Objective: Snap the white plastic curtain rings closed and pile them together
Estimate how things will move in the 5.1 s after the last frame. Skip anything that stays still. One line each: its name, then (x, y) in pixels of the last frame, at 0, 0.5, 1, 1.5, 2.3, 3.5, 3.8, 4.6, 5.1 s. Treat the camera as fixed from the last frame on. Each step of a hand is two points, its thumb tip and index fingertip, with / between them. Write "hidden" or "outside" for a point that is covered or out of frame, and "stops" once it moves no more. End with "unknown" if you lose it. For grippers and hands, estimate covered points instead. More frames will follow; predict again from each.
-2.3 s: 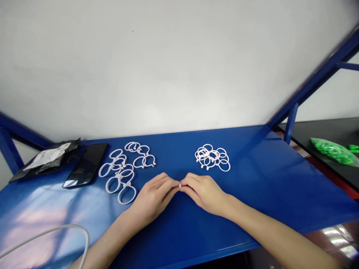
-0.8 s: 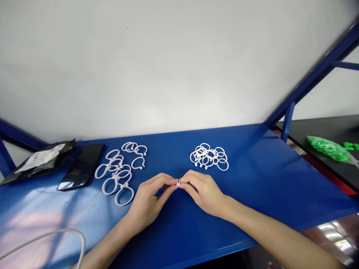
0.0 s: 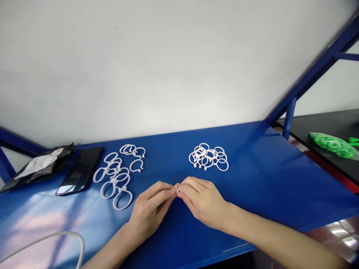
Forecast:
white plastic curtain ring: (178, 191) (198, 168) (201, 170) (204, 171) stops
white plastic curtain ring: (136, 166) (136, 166) (150, 166) (172, 191) (176, 193) (188, 168) stops
white plastic curtain ring: (139, 152) (139, 152) (139, 152) (139, 152) (139, 152) (177, 188) (175, 188) (178, 191) (212, 155)
left hand: (174, 193)/(180, 193) (146, 168)/(144, 162) (152, 174)/(153, 174) (170, 185)/(170, 185) (171, 191)/(175, 197) (174, 190)/(177, 191) (174, 188)/(176, 189) (174, 193)/(179, 192) (143, 162)/(141, 153)
right hand: (180, 191)/(178, 194) (196, 168)/(198, 170) (194, 172)/(194, 171) (178, 188)/(176, 188) (178, 193)/(179, 196) (178, 189)/(176, 187) (178, 188)/(176, 190) (178, 191)/(179, 194) (207, 156)/(207, 155)

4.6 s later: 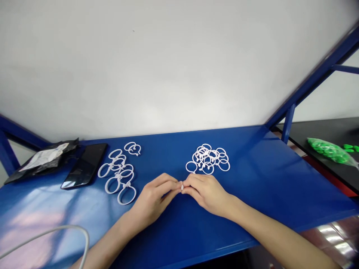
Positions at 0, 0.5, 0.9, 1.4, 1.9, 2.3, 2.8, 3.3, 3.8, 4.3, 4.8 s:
white plastic curtain ring: (182, 188) (214, 155) hidden hidden hidden hidden hidden hidden hidden hidden hidden
white plastic curtain ring: (135, 149) (134, 151) (138, 158) (181, 184) (180, 182) (180, 184) (181, 186) (202, 157) (216, 152) hidden hidden
white plastic curtain ring: (130, 146) (130, 146) (130, 146) (130, 146) (130, 146) (130, 146) (130, 146) (130, 146) (153, 165) (184, 185) (183, 184)
left hand: (178, 189)/(183, 189) (146, 160)/(145, 151) (141, 162)/(141, 154) (177, 183)/(178, 184) (179, 185)/(179, 182) (179, 186)/(182, 185) (180, 188)/(185, 190) (149, 158)/(147, 148) (155, 167)/(158, 163) (177, 186)/(178, 186) (179, 185)/(180, 187)
right hand: (182, 188)/(182, 191) (209, 156)/(209, 155) (208, 159)/(207, 161) (181, 190)/(176, 180) (181, 183)/(180, 183) (182, 186)/(181, 188) (185, 188)/(183, 192) (198, 158)/(195, 160) (208, 151)/(206, 149) (183, 185)/(179, 183) (183, 185)/(181, 188)

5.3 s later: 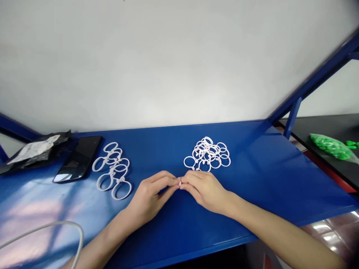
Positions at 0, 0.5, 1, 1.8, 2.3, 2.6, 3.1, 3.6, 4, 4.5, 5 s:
white plastic curtain ring: (180, 183) (211, 144) hidden hidden hidden hidden hidden hidden hidden hidden hidden
white plastic curtain ring: (122, 190) (122, 190) (122, 190) (152, 186) (172, 184) (175, 178) (177, 180) (177, 180) (179, 182) (180, 185) (218, 142)
left hand: (178, 185)/(182, 186) (143, 170)/(145, 162) (140, 170)/(145, 163) (153, 176)/(155, 177) (172, 181)/(176, 174) (170, 172)/(167, 175) (174, 177)/(170, 177) (175, 178)/(174, 178) (176, 182)/(178, 186) (177, 184)/(179, 187) (133, 162)/(131, 159)
right hand: (180, 185)/(181, 188) (208, 146)/(206, 146) (196, 156)/(194, 153) (185, 173)/(183, 169) (177, 184)/(180, 186) (182, 177)/(183, 182) (180, 176)/(187, 183) (179, 179)/(176, 180) (180, 182)/(176, 184) (179, 186)/(177, 188) (215, 143)/(214, 142)

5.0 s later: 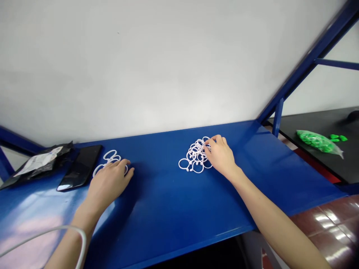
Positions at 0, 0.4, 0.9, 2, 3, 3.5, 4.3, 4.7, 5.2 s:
white plastic curtain ring: (125, 173) (127, 172) (143, 180) (172, 183) (174, 186) (188, 150) stops
white plastic curtain ring: (126, 166) (126, 166) (126, 166) (126, 166) (126, 166) (136, 166) (147, 166) (171, 181) (170, 182)
left hand: (132, 167)/(130, 165) (123, 179)/(136, 170) (144, 175)/(149, 174) (168, 177)/(170, 181) (169, 188)/(175, 189) (150, 167)/(151, 159) (149, 172)/(156, 170) (169, 184)/(166, 188) (167, 185)/(170, 187)
right hand: (207, 145)/(206, 144) (194, 154)/(192, 152) (173, 188)/(169, 180) (172, 184)/(171, 183) (177, 188)/(175, 191) (188, 157)/(184, 153) (186, 159)/(182, 152) (172, 184)/(171, 183) (172, 185)/(172, 185)

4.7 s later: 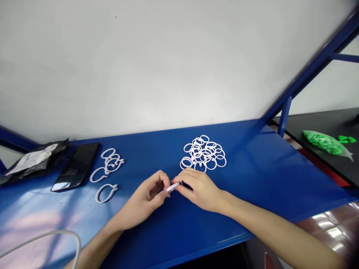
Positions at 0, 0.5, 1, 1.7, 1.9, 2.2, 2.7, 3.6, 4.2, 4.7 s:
white plastic curtain ring: (173, 187) (173, 187) (173, 180) (173, 186) (186, 157) hidden hidden hidden hidden hidden
white plastic curtain ring: (113, 163) (113, 163) (113, 163) (113, 163) (118, 163) (125, 164) (137, 164) (168, 184) (172, 179) (173, 183)
white plastic curtain ring: (112, 166) (112, 166) (112, 166) (112, 166) (115, 166) (120, 167) (129, 168) (142, 176) stops
left hand: (170, 187)/(167, 191) (168, 187)/(171, 189) (170, 181)/(170, 182) (171, 189)/(174, 190) (144, 163)/(142, 151) (122, 163)/(124, 157) (139, 168)/(140, 165) (153, 175)/(156, 169) (165, 180)/(166, 178) (170, 182)/(170, 180)
right hand: (173, 187)/(171, 186) (173, 188)/(173, 187) (176, 177)/(177, 177) (175, 187)/(173, 190) (187, 163)/(184, 163) (191, 160)/(188, 156) (179, 178)/(177, 172) (174, 191)/(174, 192) (172, 186)/(173, 186) (173, 183)/(173, 182)

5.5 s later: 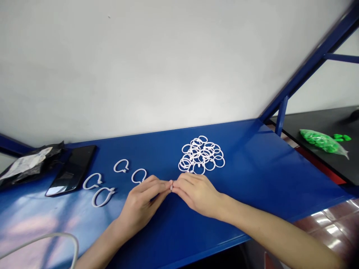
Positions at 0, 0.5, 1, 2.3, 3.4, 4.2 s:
white plastic curtain ring: (171, 186) (207, 147) hidden hidden hidden hidden
white plastic curtain ring: (139, 176) (141, 172) (168, 184) (170, 192) (203, 148) hidden
white plastic curtain ring: (121, 166) (121, 166) (121, 166) (121, 166) (127, 165) (169, 181)
left hand: (169, 189)/(174, 186) (144, 173)/(148, 166) (163, 188)/(169, 179) (164, 191)/(171, 196) (132, 166)/(129, 171) (165, 181)/(164, 181)
right hand: (172, 189)/(174, 190) (204, 145)/(204, 145) (173, 188)/(169, 181) (174, 192)/(172, 197) (200, 147)/(199, 146) (174, 182)/(174, 182)

